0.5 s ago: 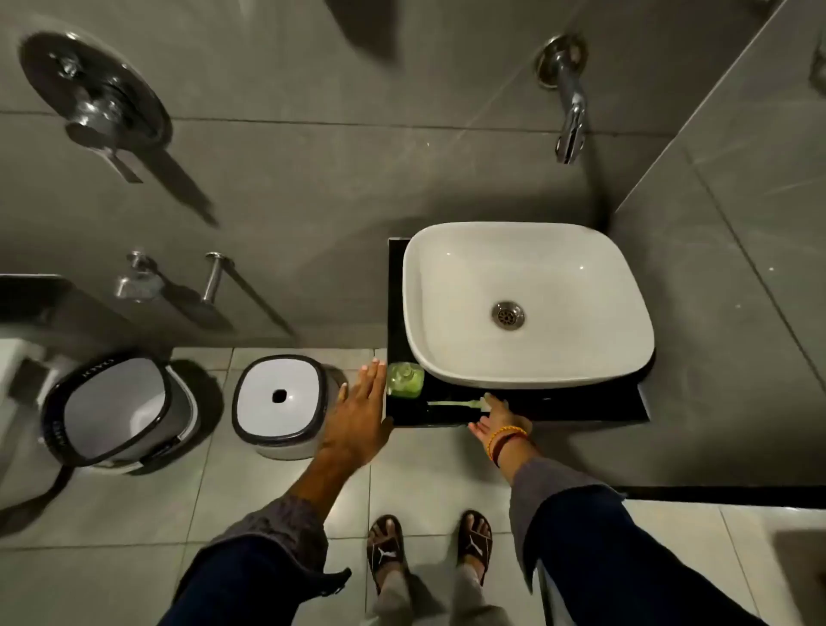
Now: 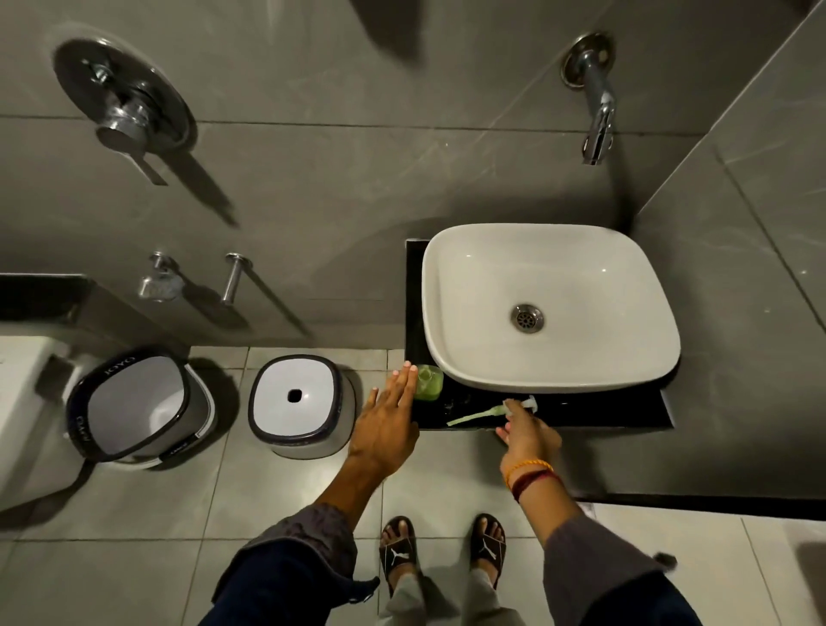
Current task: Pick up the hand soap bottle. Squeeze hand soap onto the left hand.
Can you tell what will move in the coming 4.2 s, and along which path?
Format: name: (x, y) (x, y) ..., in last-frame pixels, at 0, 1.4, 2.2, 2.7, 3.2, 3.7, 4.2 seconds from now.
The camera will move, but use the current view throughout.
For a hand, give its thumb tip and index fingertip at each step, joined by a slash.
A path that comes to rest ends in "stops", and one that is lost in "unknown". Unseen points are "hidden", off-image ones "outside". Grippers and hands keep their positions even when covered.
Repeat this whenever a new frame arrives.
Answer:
white soap pump with dip tube: (498, 410) (433, 372) (427, 378) stops
right hand: (506, 406)/(507, 416) (413, 372)/(434, 372) (416, 374)/(435, 368) (409, 372)/(440, 375) (413, 374)/(437, 380) (410, 374)/(443, 384) (425, 406)/(443, 393)

